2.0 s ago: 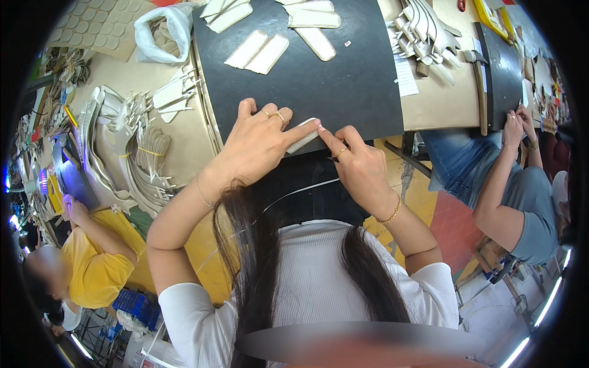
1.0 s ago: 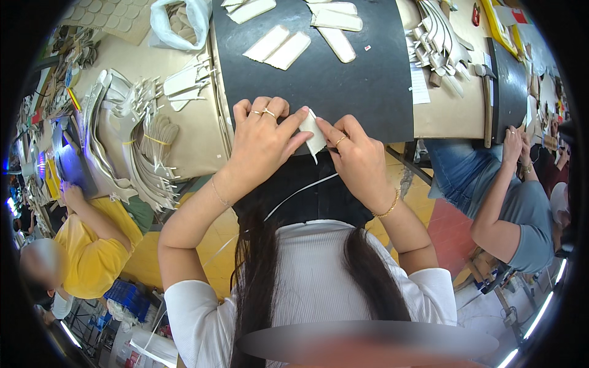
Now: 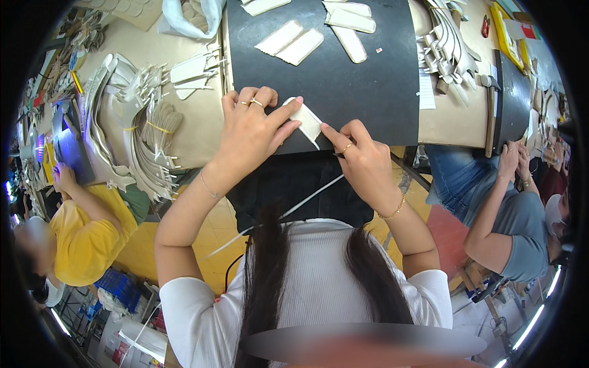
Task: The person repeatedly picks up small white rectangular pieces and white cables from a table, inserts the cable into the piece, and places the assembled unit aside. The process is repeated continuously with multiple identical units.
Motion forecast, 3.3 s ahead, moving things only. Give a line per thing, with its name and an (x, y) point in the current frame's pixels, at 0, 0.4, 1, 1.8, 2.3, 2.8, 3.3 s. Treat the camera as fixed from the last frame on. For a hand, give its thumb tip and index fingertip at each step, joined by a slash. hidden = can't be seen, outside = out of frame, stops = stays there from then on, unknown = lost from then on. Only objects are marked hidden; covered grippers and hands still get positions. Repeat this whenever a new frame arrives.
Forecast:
white rectangular piece: (305, 120) (305, 119) (289, 137) (286, 149) (191, 76) stops
white rectangular piece: (279, 38) (279, 38) (279, 38) (279, 38) (279, 38) (282, 39) (259, 38)
long thin white cable: (308, 198) (307, 195) (295, 171) (294, 180) (284, 177) (310, 171) (328, 170)
purple-handled thread snips: hidden hidden (350, 142) (329, 149) (382, 137) (416, 155) (388, 151)
left hand: (291, 125)/(298, 102) (292, 124)/(301, 101) (282, 133)/(283, 126) (280, 149)/(279, 139) (191, 70)/(178, 56) (283, 46)/(270, 27) (255, 47)/(261, 38)
right hand: (339, 146)/(324, 127) (343, 151)/(324, 129) (334, 152)/(342, 119) (316, 152)/(314, 130) (361, 121)/(365, 97) (411, 122)/(416, 95) (381, 121)/(378, 95)

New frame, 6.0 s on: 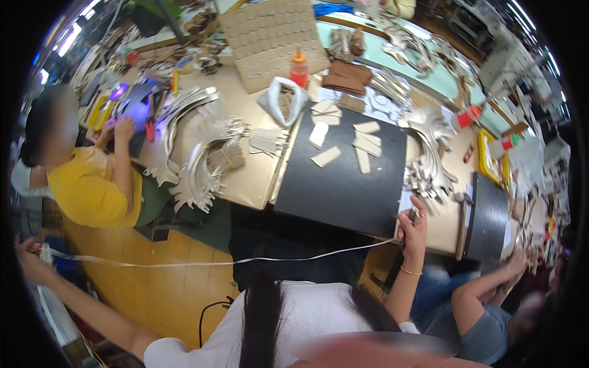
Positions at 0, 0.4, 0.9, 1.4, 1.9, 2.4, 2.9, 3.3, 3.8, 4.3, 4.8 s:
white rectangular piece: (326, 156) (326, 156) (326, 156) (326, 156) (326, 156) (326, 156) (331, 174) (329, 199) (325, 199) (328, 202) (329, 203)
long thin white cable: (230, 263) (274, 246) (268, 241) (281, 230) (334, 200) (338, 204) (363, 200) (343, 234) (342, 232) (343, 231) (347, 235)
purple-handled thread snips: (405, 228) (426, 210) (456, 226) (378, 198) (360, 195) (366, 213) (381, 208) (348, 198) (342, 195) (345, 199) (361, 212)
right hand: (398, 215)/(410, 199) (423, 191)/(434, 176) (459, 202)/(474, 193) (359, 193)/(372, 170) (334, 200)/(353, 163) (339, 209)/(341, 209) (364, 201)/(361, 202) (333, 197)/(335, 204) (330, 195)/(334, 204) (334, 198)/(341, 208) (347, 208)/(356, 220)

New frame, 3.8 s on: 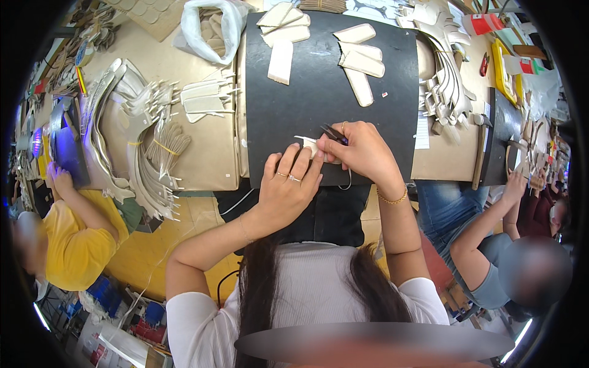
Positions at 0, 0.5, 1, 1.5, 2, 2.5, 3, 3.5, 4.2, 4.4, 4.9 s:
white rectangular piece: (314, 148) (319, 152) (320, 152) (327, 160) (330, 159) (326, 161) (331, 161) (330, 161) (321, 151) stops
long thin white cable: (345, 187) (346, 185) (352, 188) (347, 153) (346, 179) (339, 143) (338, 188) (335, 190) (319, 191) (319, 190) (328, 189)
purple-handled thread snips: (335, 135) (341, 140) (364, 152) (366, 167) hidden hidden hidden hidden hidden hidden hidden
left hand: (314, 176)/(320, 153) (312, 177)/(319, 154) (311, 175)/(318, 152) (306, 169)/(334, 151) (310, 169)/(335, 149) (315, 161)/(323, 142) (319, 163)/(325, 141) (317, 163)/(326, 141) (310, 155)/(318, 132) stops
right hand: (319, 141)/(327, 149) (326, 144)/(337, 152) (345, 151)/(359, 161) (354, 159)/(355, 154) (351, 179)/(345, 159) (349, 156)/(344, 137) (343, 164)/(339, 149) (340, 170)/(337, 149) (342, 178)/(336, 158) (343, 179)/(335, 160) (348, 173)/(349, 152)

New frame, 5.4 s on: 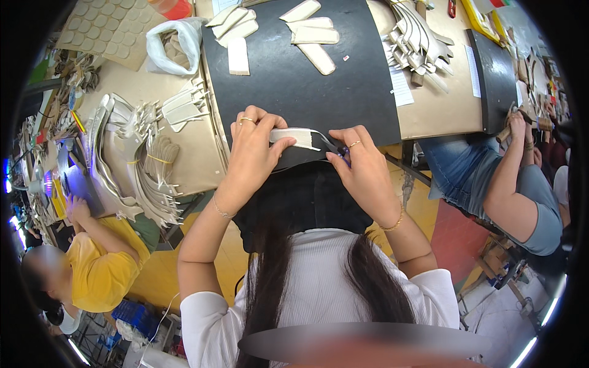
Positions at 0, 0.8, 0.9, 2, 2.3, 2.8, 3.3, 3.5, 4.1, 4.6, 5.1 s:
white rectangular piece: (291, 137) (294, 156) (294, 156) (176, 110) stops
white rectangular piece: (238, 56) (238, 56) (238, 56) (243, 68) (299, 125) (303, 132) (297, 135) (301, 135) (299, 134) (305, 136) (306, 135)
long thin white cable: (313, 162) (309, 164) (309, 164) (293, 168) (294, 170) (314, 165) (298, 170) (306, 174) (310, 168) (315, 170) (319, 174)
purple-handled thread snips: (337, 148) (337, 152) (337, 152) (380, 129) (362, 128) (322, 114) (333, 131) (343, 134) (319, 127) (336, 134) (343, 139)
left hand: (288, 141)/(281, 127) (293, 160)/(282, 154) (293, 160)/(283, 155) (242, 79)/(239, 71) (285, 121)/(285, 108) (298, 157)/(296, 137) (283, 130)/(275, 130) (282, 132)/(275, 127) (293, 155)/(294, 135) (293, 154)/(292, 136) (290, 154)/(297, 133)
right hand: (332, 155)/(335, 135) (329, 154)/(331, 139) (329, 153)/(331, 139) (351, 121)/(351, 116) (337, 127)/(333, 117) (297, 120)/(296, 108) (304, 133)/(306, 131) (315, 131)/(318, 137) (305, 126)/(311, 128) (318, 132)/(328, 136) (328, 137)/(338, 141)

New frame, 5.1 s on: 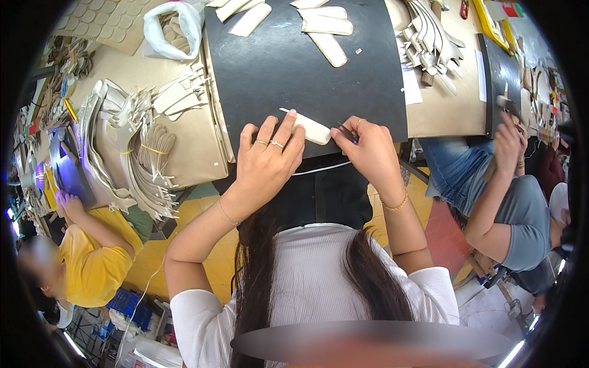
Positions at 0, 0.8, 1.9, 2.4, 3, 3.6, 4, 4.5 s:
long thin white cable: (322, 169) (322, 172) (313, 170) (313, 173) (309, 177) (307, 182) (307, 187) (316, 173)
purple-handled thread snips: (348, 133) (341, 152) (338, 139) (338, 148) (334, 160) (337, 161) (338, 167) hidden
left hand: (293, 147)/(301, 126) (306, 145)/(318, 124) (302, 135)/(305, 116) (304, 135)/(312, 113) (304, 135)/(310, 113) (299, 143)/(307, 124) (301, 142)/(307, 124) (305, 136)/(307, 113)
right hand: (333, 131)/(343, 136) (337, 153)/(332, 131) (323, 137)/(323, 119) (323, 144)/(319, 122) (327, 159)/(322, 131) (330, 162)/(321, 135) (330, 166)/(323, 141) (345, 177)/(339, 150)

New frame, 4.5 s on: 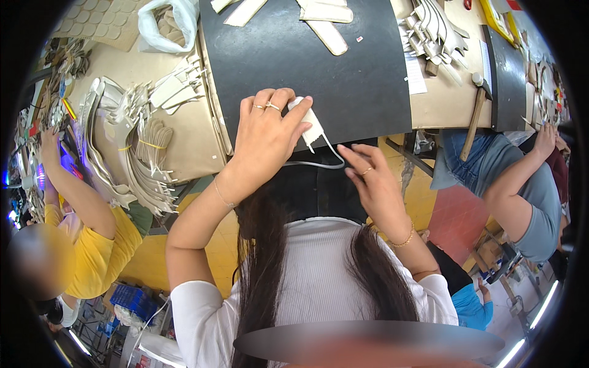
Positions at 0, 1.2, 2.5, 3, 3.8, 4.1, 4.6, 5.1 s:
white rectangular piece: (306, 121) (296, 144) (176, 102) (176, 102) hidden hidden hidden hidden
long thin white cable: (318, 165) (323, 138) (285, 160) (352, 116) outside (158, 357) (215, 363) (139, 323)
purple-handled thread snips: hidden (337, 149) (404, 136) (413, 105) hidden hidden (89, 316) hidden
small pile of white rectangular pieces: (238, 8) (238, 8) (253, 49) (240, 52) stops
left hand: (306, 127)/(307, 103) (301, 144)/(290, 131) (277, 73)/(254, 35) (343, 135)/(339, 136) outside outside outside outside
right hand: (347, 168)/(340, 141) (325, 150)/(331, 132) (392, 103)/(401, 87) (377, 95)/(393, 70) (218, 137)/(219, 114) (119, 260)/(106, 251) (96, 319)/(85, 317) unknown

